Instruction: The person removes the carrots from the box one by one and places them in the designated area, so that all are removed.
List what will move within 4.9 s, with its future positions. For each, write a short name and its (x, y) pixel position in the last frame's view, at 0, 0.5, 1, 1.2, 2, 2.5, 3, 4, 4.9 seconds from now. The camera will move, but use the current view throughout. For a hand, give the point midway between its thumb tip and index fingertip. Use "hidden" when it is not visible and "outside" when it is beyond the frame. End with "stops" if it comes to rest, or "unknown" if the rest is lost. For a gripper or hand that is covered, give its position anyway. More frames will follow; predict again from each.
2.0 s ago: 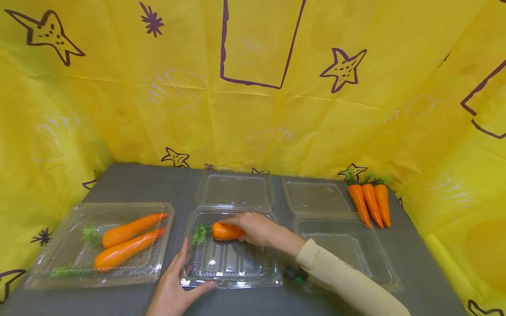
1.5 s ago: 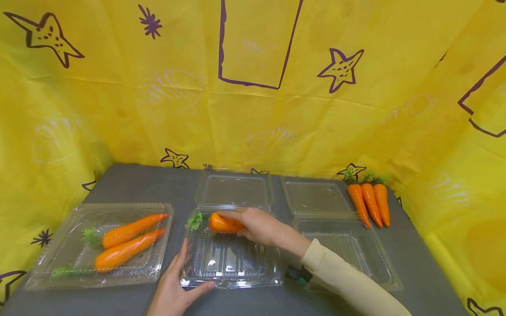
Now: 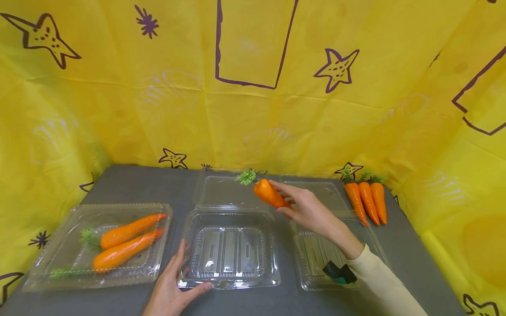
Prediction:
orange toy carrot with green top: (272, 196) (299, 192) (327, 195) (337, 196) (379, 210) (388, 232) (382, 246) (379, 251) (381, 251)
left hand: (193, 262) (193, 262) (193, 262) (193, 263) (193, 262) (193, 263) (193, 262) (194, 262) (183, 249)
right hand: (271, 198) (299, 192) (326, 193) (337, 194) (379, 205) (389, 229) (385, 243) (385, 243) (366, 219)

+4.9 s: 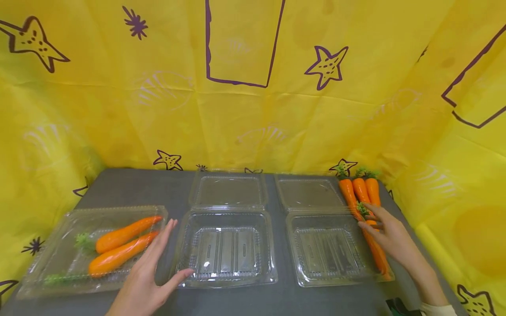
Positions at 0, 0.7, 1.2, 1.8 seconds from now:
left hand: (178, 250) (142, 238) (122, 241) (94, 240)
right hand: (360, 214) (330, 204) (302, 203) (262, 207)

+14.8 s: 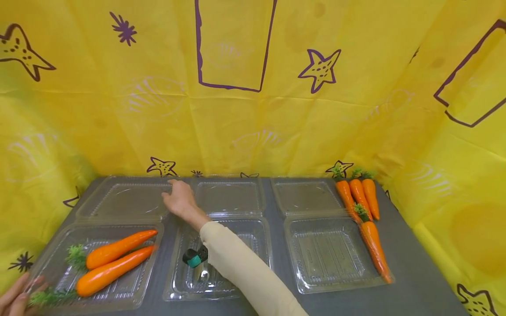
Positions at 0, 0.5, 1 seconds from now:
right hand: (159, 187) (125, 203) (101, 238)

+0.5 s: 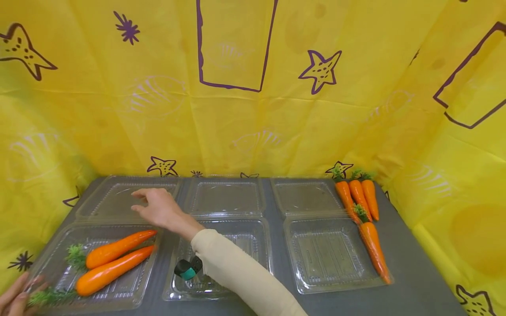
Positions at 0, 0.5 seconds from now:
right hand: (125, 203) (101, 237)

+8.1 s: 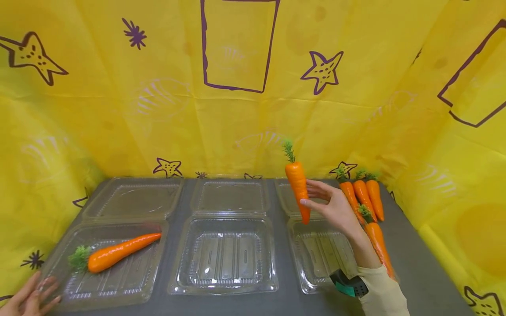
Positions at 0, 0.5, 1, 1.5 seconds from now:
orange toy carrot with green top: (298, 189) (321, 196) (352, 207) (381, 217)
right hand: (301, 192) (324, 198) (356, 211) (383, 219)

